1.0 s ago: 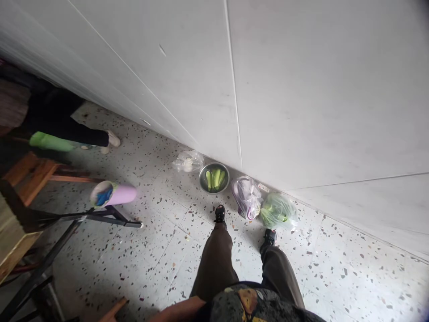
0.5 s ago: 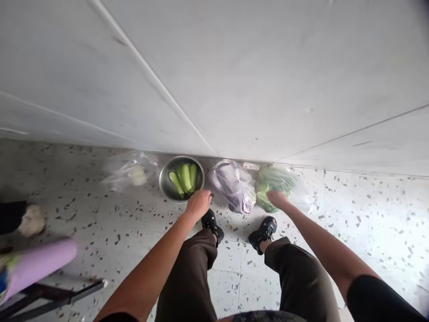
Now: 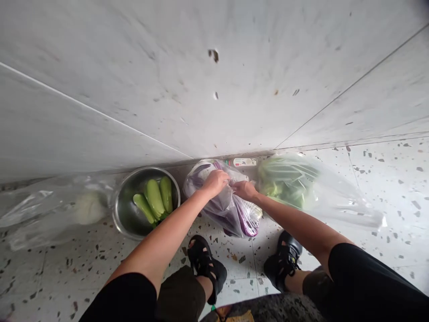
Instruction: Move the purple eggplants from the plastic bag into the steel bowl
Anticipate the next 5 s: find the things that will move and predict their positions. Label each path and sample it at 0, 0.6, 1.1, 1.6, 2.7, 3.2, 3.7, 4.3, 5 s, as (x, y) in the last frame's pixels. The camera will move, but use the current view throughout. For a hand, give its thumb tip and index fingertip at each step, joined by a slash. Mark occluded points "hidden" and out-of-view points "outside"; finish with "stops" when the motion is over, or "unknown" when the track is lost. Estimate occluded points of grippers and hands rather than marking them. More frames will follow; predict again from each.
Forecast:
clear plastic produce bag: (223, 200) (229, 203) (229, 203) (227, 201) (228, 202) (224, 207) (220, 210) (222, 206) (224, 203)
left hand: (226, 182)/(231, 182) (234, 177)/(234, 173) (231, 181)/(230, 180) (229, 188)/(231, 185) (230, 186)/(228, 186) (234, 189)/(231, 189) (230, 188)/(231, 193) (231, 188)/(232, 196) (230, 189)/(232, 197)
right hand: (231, 189)/(231, 190) (234, 190)/(233, 190) (233, 189)/(232, 190) (233, 189)/(231, 188) (235, 181)/(237, 183) (232, 190)/(241, 192) (227, 188)/(233, 190) (233, 180)/(234, 181) (233, 174)/(236, 178)

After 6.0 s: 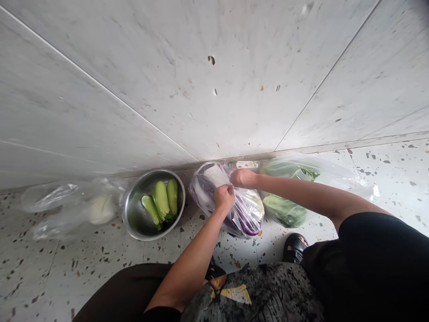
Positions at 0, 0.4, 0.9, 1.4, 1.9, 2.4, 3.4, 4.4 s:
left hand: (231, 187)/(233, 193) (231, 186)/(232, 193) (232, 187)/(233, 192) (230, 181)/(233, 181) (230, 184)/(233, 186) (232, 184)/(232, 184) stops

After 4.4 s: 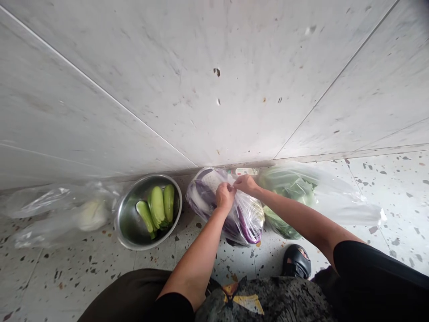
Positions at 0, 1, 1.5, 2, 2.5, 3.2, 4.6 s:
left hand: (231, 188)/(231, 188) (232, 186)/(232, 186) (233, 186)/(232, 187) (232, 187)/(232, 187) (232, 185)/(232, 186) (231, 185)/(233, 182) (185, 169)/(189, 165)
right hand: (236, 186)/(235, 188) (234, 183)/(236, 184) (234, 183)/(236, 184) (236, 182)/(239, 185) (235, 180)/(237, 182) (237, 181)/(243, 182) (265, 222)/(269, 227)

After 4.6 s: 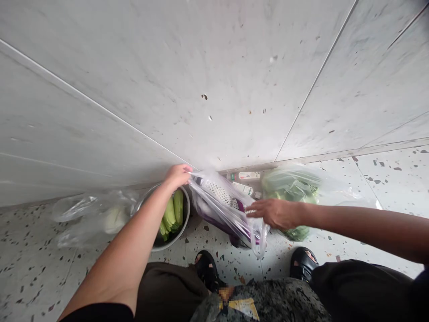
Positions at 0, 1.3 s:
left hand: (189, 176)/(192, 172) (197, 189)/(205, 181)

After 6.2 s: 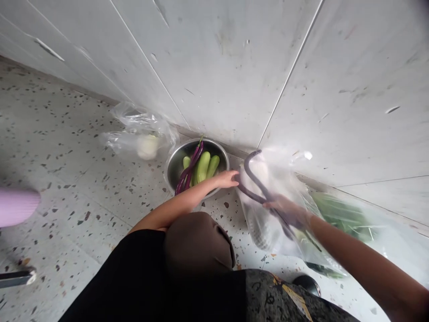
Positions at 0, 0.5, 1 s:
pair of curved purple eggplants: (267, 198) (259, 192) (249, 183)
left hand: (238, 183)/(240, 174) (239, 187)/(241, 178) (232, 172)/(252, 160)

